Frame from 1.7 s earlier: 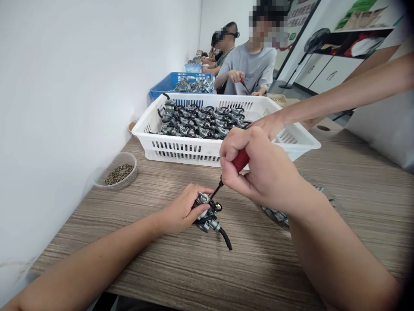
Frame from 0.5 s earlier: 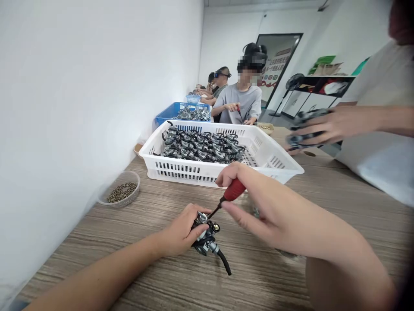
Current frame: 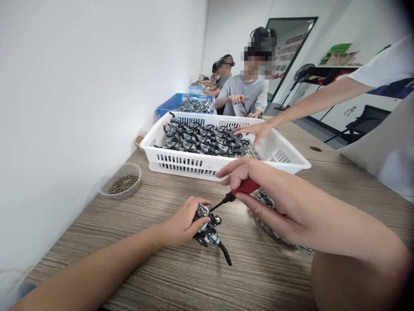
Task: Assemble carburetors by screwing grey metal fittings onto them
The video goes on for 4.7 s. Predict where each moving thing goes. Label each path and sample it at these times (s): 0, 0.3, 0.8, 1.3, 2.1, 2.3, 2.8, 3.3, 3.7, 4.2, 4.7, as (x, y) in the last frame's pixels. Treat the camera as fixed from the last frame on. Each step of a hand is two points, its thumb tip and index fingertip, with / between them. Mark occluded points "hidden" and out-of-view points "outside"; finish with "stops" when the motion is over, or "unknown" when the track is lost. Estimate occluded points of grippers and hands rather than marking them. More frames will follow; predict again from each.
red-handled screwdriver: (238, 192) (237, 192) (232, 192) (232, 193) (227, 192) (225, 200) (234, 194) (230, 195) (234, 186) (231, 184) (238, 191)
left hand: (209, 219)/(210, 204) (210, 219)/(209, 209) (209, 219)/(208, 211) stops
right hand: (237, 197)/(232, 191) (228, 191)/(243, 190) (227, 195)/(232, 187) (225, 201)/(232, 194) (220, 190)/(230, 189) (229, 203)/(222, 211) (237, 199)/(227, 196) (226, 205)/(223, 191) (224, 196)/(229, 181) (223, 189)/(226, 179) (234, 196)/(216, 184)

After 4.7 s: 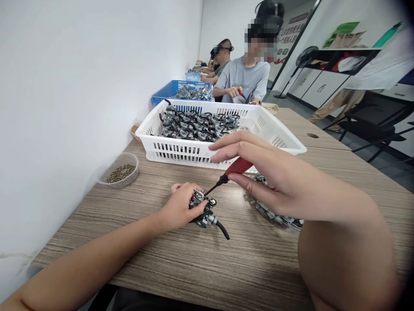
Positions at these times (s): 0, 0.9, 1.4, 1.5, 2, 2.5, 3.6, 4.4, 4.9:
red-handled screwdriver: (233, 171) (229, 177) (229, 175) (227, 171) (227, 180) (227, 173) stops
right hand: (229, 176)/(212, 165) (213, 170)/(224, 171) (215, 170)/(228, 171) (219, 169)/(225, 168) (221, 184)/(227, 180) (221, 177)/(219, 170) (229, 176)/(226, 180) (220, 172)/(230, 171) (224, 177)/(226, 172)

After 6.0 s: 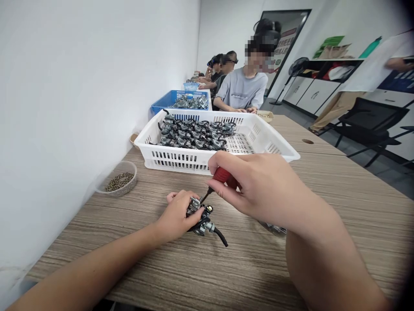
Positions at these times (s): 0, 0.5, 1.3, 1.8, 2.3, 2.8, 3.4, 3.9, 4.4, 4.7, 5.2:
red-handled screwdriver: (217, 180) (215, 178) (267, 147) (238, 177) (220, 183) (217, 185) (206, 182) (207, 175) (205, 178) (203, 177) (217, 170)
left hand: (201, 209)/(199, 203) (198, 206)/(196, 203) (202, 214)/(198, 203) (200, 209)/(201, 203) (201, 209)/(203, 203) (202, 210)/(203, 203) (201, 209)/(203, 204) (201, 208)/(201, 204) (199, 205)/(200, 202) (198, 204)/(200, 202) (202, 224)/(201, 200)
right hand: (211, 181)/(217, 175) (211, 179)/(213, 176) (249, 147)/(247, 139) (259, 137)/(246, 157) (231, 152)/(230, 166) (225, 158)/(223, 171) (205, 170)/(200, 179) (202, 170)/(201, 170) (199, 177)/(200, 172) (199, 172)/(200, 170) (213, 160)/(217, 156)

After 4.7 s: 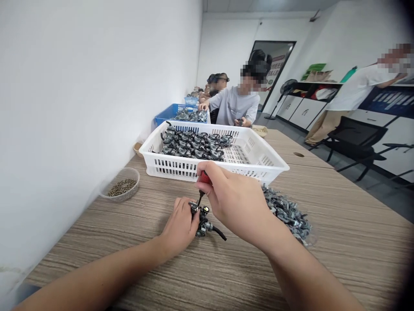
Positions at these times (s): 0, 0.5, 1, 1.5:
red-handled screwdriver: (204, 182) (216, 177) (210, 201) hidden
left hand: (197, 210)/(199, 208) (201, 229)/(200, 206) (197, 245)/(198, 200) (193, 239)/(197, 201)
right hand: (200, 178)/(201, 176) (213, 168)/(215, 165) (201, 203)/(208, 201) (197, 232)/(201, 207)

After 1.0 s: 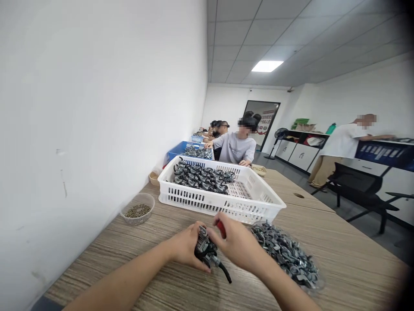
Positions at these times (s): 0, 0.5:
right hand: (212, 229)/(217, 228) (207, 262)/(210, 236)

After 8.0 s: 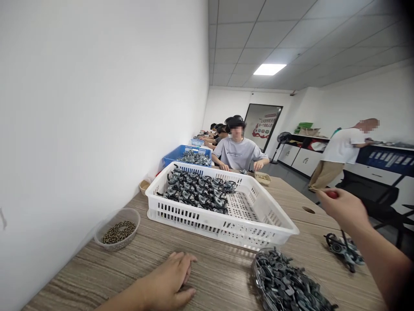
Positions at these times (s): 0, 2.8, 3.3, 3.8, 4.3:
red-handled screwdriver: (335, 203) hidden hidden hidden (238, 167)
carburetor with black hose: hidden (221, 190) (229, 187) (238, 184) (223, 176)
right hand: (308, 186)/(305, 190) (224, 189)/(225, 185) unknown

